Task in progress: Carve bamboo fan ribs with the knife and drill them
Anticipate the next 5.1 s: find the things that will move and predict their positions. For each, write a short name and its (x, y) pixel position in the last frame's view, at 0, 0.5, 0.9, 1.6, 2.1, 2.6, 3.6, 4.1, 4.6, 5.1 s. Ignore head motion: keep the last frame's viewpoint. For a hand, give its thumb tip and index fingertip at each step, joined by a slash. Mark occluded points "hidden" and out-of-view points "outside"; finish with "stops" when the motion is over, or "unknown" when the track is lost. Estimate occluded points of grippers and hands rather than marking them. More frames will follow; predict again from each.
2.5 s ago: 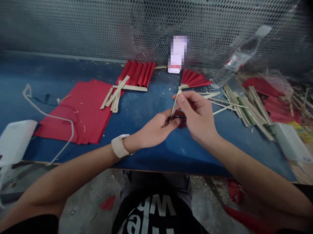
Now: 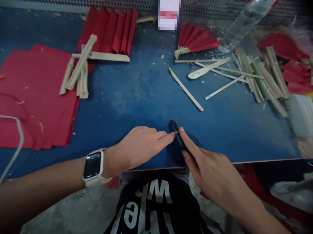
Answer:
red and black utility knife: (179, 137) (173, 136) (175, 137) (173, 137) (177, 144) (176, 142) (174, 139) (173, 136) (178, 142) (178, 141)
left hand: (159, 137)/(171, 135) (159, 132)/(163, 134) (159, 131)/(160, 135) (163, 130)/(161, 133) (164, 129)/(159, 133) (162, 127)/(162, 134) (166, 127)/(157, 132) (163, 124)/(161, 133) (162, 126)/(160, 129) (163, 125)/(158, 129)
right hand: (187, 152)/(180, 129) (181, 150)/(175, 128) (183, 153)/(175, 130) (180, 153)/(173, 128) (183, 161)/(177, 135) (181, 157)/(175, 131) (178, 154)/(174, 128) (178, 150)/(171, 124) (177, 149)/(171, 123) (179, 152)/(173, 124)

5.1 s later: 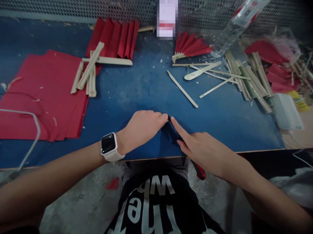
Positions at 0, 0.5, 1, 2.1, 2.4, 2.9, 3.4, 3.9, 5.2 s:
red and black utility knife: (176, 133) (197, 148) (171, 80) stops
flat bamboo fan rib: hidden (159, 103) (160, 103) (160, 104) (160, 103) (159, 104) (158, 105) (176, 105) (216, 78)
left hand: (163, 121)/(159, 124) (162, 108)/(153, 117) (161, 102)/(155, 113) (160, 107)/(155, 116) (160, 108)/(155, 116) (159, 107)/(155, 116) (166, 107)/(162, 111) (160, 109)/(164, 92) (149, 102)/(152, 99)
right hand: (177, 143)/(172, 119) (188, 144)/(184, 117) (161, 96)/(163, 101) (162, 102)/(163, 104) (160, 101)/(163, 103) (161, 98)/(162, 106) (152, 125)/(150, 109) (166, 98)/(172, 125) (173, 108)/(176, 106)

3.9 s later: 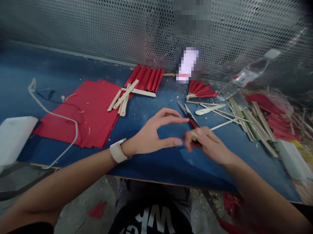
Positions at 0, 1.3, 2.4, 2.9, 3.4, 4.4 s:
flat bamboo fan rib: (195, 136) (224, 119) (217, 126) (217, 121) (203, 97) (179, 133)
left hand: (182, 138)/(186, 126) (168, 127)/(170, 125) (166, 128)/(169, 125) (167, 128)/(169, 126) (166, 127)/(168, 124) (174, 134)/(175, 135)
right hand: (189, 131)/(188, 152) (186, 136)/(189, 134) (183, 126)/(177, 123) (185, 126)/(180, 127) (178, 123)/(175, 129) (181, 132)/(176, 133)

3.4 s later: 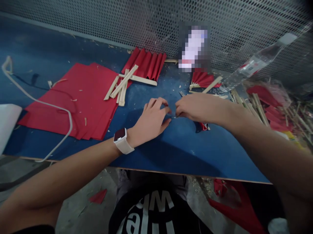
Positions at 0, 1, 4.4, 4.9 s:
flat bamboo fan rib: (211, 86) (183, 125) (223, 101) (228, 113)
left hand: (169, 118)/(171, 115) (178, 125)/(178, 126) unknown
right hand: (181, 114)/(178, 120) (186, 123)/(179, 124) (224, 103)/(218, 102) (236, 99)/(233, 97)

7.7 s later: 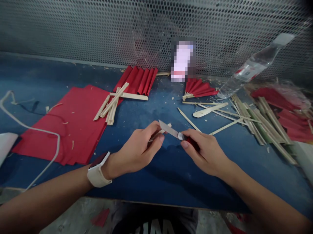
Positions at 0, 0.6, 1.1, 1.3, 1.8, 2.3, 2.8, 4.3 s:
red and black utility knife: (182, 136) (179, 141) (178, 142) (179, 142) (179, 143) (177, 145) (179, 144) (175, 148)
flat bamboo fan rib: (163, 130) (163, 134) (163, 135) (164, 135) (166, 136) (166, 138) (166, 137) (167, 141)
left hand: (163, 136)/(165, 137) (166, 139)/(168, 138) (167, 139)/(169, 141) (167, 139)/(169, 142) (168, 140)/(171, 145) (168, 141)/(166, 153) (168, 143)/(165, 153) (172, 145)/(168, 156)
right hand: (181, 140)/(178, 139) (179, 145)/(175, 143) (177, 146)/(175, 145) (178, 146)/(175, 145) (177, 147)/(175, 147) (174, 149)/(170, 149) (176, 149)/(179, 155) (171, 155)/(183, 164)

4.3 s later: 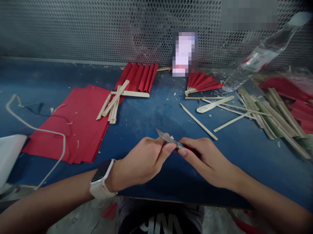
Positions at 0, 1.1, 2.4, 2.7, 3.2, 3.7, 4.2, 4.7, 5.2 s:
left hand: (175, 142)/(172, 153) (174, 141)/(165, 157) (177, 143)/(170, 158) (178, 141)/(166, 153) (176, 143)/(171, 154) (175, 142)/(171, 155) (180, 143)/(169, 159) (182, 148)/(165, 161) (180, 148)/(171, 161)
right hand: (174, 152)/(188, 161) (175, 151)/(190, 160) (173, 150)/(188, 162) (174, 147)/(191, 159) (173, 151)/(191, 162) (173, 150)/(189, 162) (173, 149)/(192, 162) (175, 153)/(194, 164) (175, 153)/(195, 165)

